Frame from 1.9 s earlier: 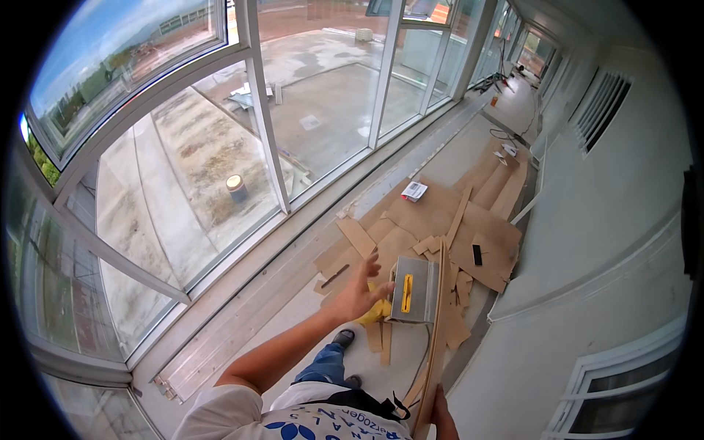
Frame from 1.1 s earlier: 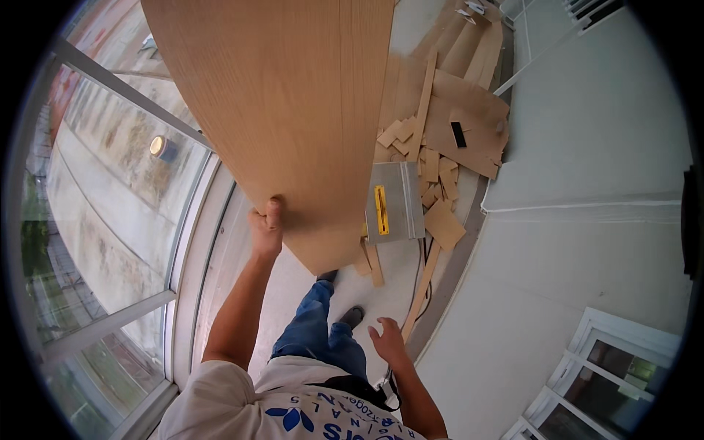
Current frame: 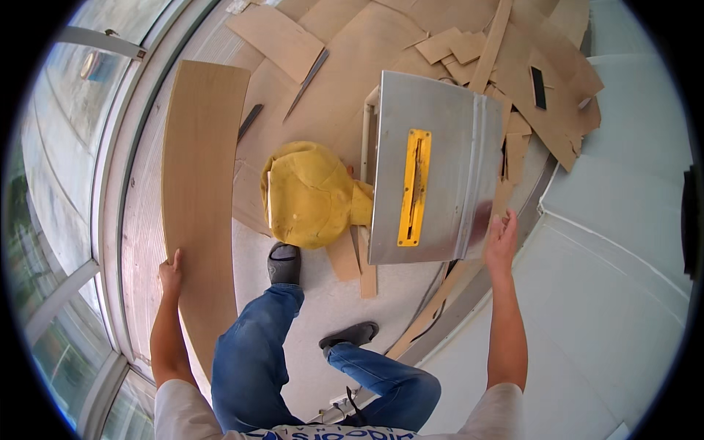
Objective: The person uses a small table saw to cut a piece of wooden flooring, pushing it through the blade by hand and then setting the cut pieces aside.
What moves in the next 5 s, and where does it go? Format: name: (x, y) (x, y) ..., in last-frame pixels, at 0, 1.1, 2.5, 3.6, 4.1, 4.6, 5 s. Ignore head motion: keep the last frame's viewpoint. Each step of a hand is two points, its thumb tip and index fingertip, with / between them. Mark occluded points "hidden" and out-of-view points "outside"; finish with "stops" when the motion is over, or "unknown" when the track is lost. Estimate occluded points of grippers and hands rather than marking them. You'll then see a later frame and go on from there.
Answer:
light wooden flooring plank: (201, 209) (224, 192) (235, 218) (183, 305) (349, 232) (338, 223) (375, 144)
light wooden flooring plank: (199, 211) (239, 189) (224, 206) stops
left hand: (179, 254)/(174, 264) (220, 272)/(201, 263) (247, 307)/(242, 313) (140, 315)/(142, 300) (312, 200)/(299, 196) (292, 302)/(267, 279) (335, 233)/(296, 214)
right hand: (496, 221)/(507, 212) (461, 71)/(470, 63) (488, 212)/(480, 207) (431, 276)/(433, 261) (368, 324)/(366, 305) (360, 273)/(362, 254) (382, 312)/(392, 295)

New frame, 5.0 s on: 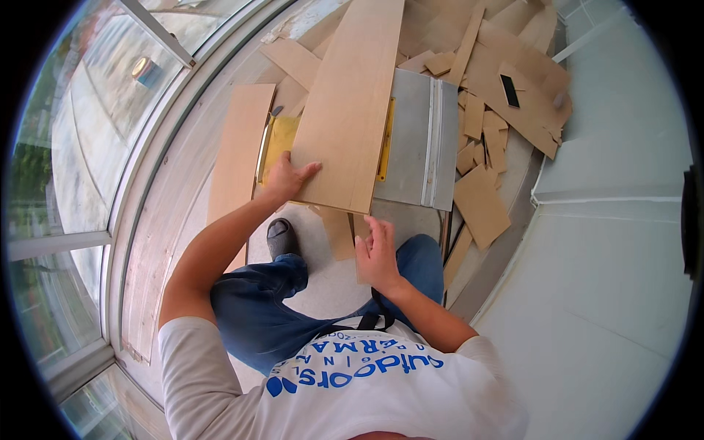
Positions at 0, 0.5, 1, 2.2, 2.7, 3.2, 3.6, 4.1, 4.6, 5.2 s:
light wooden flooring plank: (350, 99) (358, 70) (372, 71) (367, 71) (368, 86) (366, 88) (365, 88) (365, 92) (363, 96) (363, 100)
left hand: (320, 166)/(292, 159) (340, 96)/(311, 97) (359, 81)/(328, 82) (352, 84)/(325, 74) (357, 86)/(331, 78) (353, 87)/(330, 82) (352, 87)/(328, 82) (352, 88)/(325, 81) stops
right hand: (360, 242)/(368, 218) (423, 230)/(428, 214) (418, 89)/(419, 84) (400, 99)/(402, 93) stops

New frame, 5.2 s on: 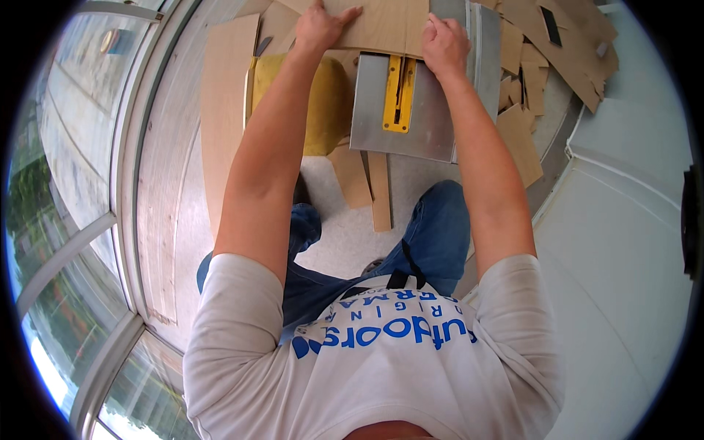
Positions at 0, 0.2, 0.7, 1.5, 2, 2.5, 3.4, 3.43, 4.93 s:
light wooden flooring plank: (377, 23) (378, 24) (373, 24) (374, 26) (376, 29) (374, 30) (375, 37) stops
left hand: (358, 11)/(317, 2) (361, 11)/(322, 2) (360, 15)/(318, 7) (364, 24)/(320, 12) (364, 29)/(318, 15) (362, 37)/(321, 21) (358, 56)/(321, 38) (358, 57)/(321, 38) (353, 93)/(310, 68)
right hand: (428, 26)/(429, 16) (428, 27)/(429, 17) (425, 29)/(427, 19) (425, 39)/(430, 27) (426, 46)/(430, 33) (425, 53)/(429, 41) unknown

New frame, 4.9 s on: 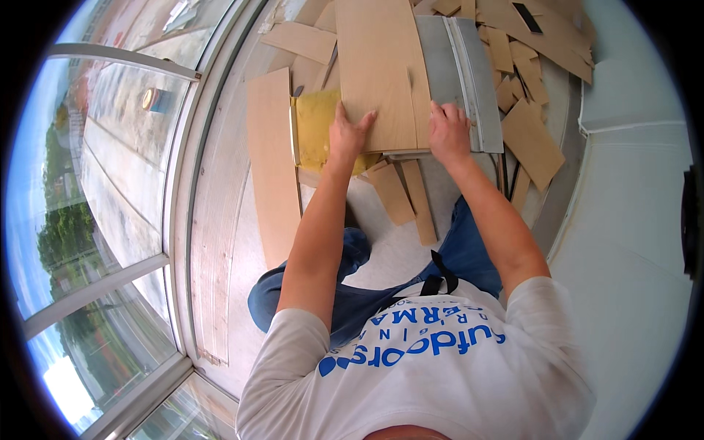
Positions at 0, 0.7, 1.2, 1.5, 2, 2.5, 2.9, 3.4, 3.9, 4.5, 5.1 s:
light wooden flooring plank: (381, 68) (384, 69) (383, 64) (387, 88) (387, 90) (388, 99) (388, 103) (390, 106) (386, 111) stops
left hand: (377, 114)/(340, 101) (379, 133)/(342, 120) (379, 137)/(342, 122) (379, 140)/(342, 128) (380, 138)/(341, 124) (380, 139)/(345, 127) (380, 151)/(346, 137) (383, 169)/(346, 152) (380, 182)/(344, 162) (382, 195)/(346, 176) (373, 124)/(348, 116)
right hand: (434, 118)/(434, 104) (435, 136)/(436, 123) (436, 143)/(436, 128) (435, 143)/(437, 129) (430, 151)/(440, 141) (418, 159)/(420, 162) (419, 170)/(421, 175) (420, 187)/(421, 192) (419, 201)/(419, 203) (416, 190)/(425, 186) (419, 197)/(426, 193)

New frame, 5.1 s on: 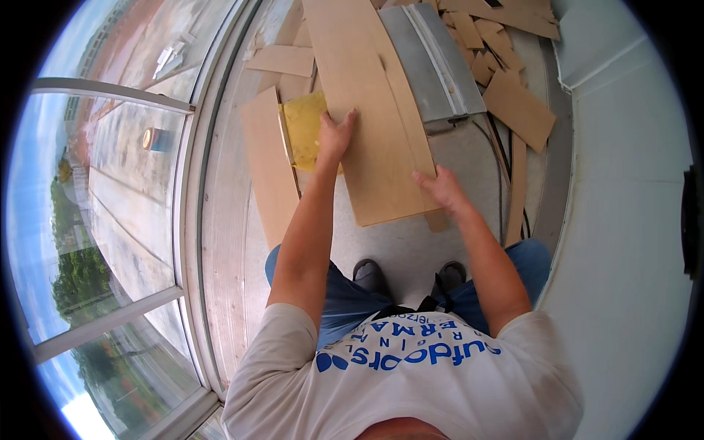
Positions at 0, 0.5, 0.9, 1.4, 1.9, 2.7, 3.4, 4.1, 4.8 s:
light wooden flooring plank: (368, 101) (371, 106) (369, 111) (373, 115) (378, 123) (378, 136) (379, 150) (386, 143) (388, 149)
left hand: (356, 114)/(332, 113) (357, 114)/(340, 113) (362, 125)/(343, 125) (365, 131)/(342, 130) (357, 105)/(338, 106) (361, 115)/(341, 116) (360, 115)/(342, 119) (363, 112)/(343, 114) (365, 124)/(347, 124)
right hand: (414, 174)/(422, 172) (417, 186)/(424, 185) (422, 199)/(427, 196) (425, 212)/(429, 209) (428, 222)/(432, 218) (432, 201)/(437, 197) (423, 196)/(428, 191) (424, 191)/(427, 187) (426, 204)/(428, 199)

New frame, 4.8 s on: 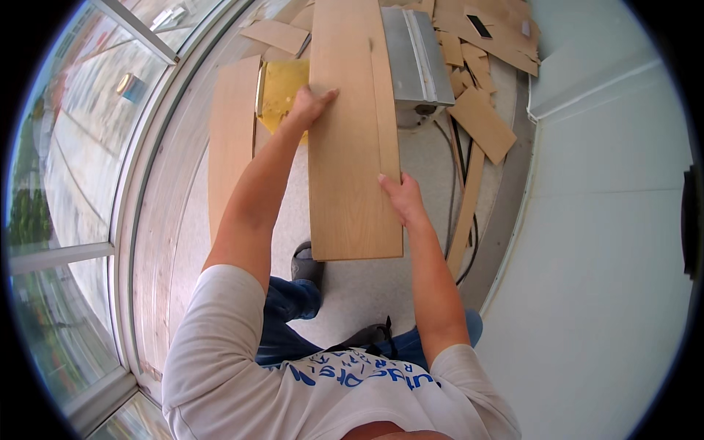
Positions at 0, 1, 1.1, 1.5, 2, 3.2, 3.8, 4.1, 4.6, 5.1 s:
light wooden flooring plank: (352, 119) (350, 133) (348, 136) (347, 139) (348, 147) (348, 159) (353, 169) (357, 170) (352, 172) (351, 175)
left hand: (337, 91)/(318, 92) (333, 114)/(311, 112) (334, 118)/(312, 116) (332, 96)/(312, 98) (334, 102)/(314, 104) (330, 99)/(312, 103) (335, 110)/(316, 113) (338, 110)/(318, 114) (336, 113)/(318, 117) (334, 121)/(315, 122)
right hand: (379, 176)/(381, 175) (380, 204)/(382, 201) (380, 209)/(384, 205) (380, 216)/(383, 213) (381, 232)/(384, 228) (380, 257)/(381, 254) (383, 275)/(385, 269) (392, 253)/(390, 250) (383, 249)/(383, 244) (384, 258)/(385, 251)

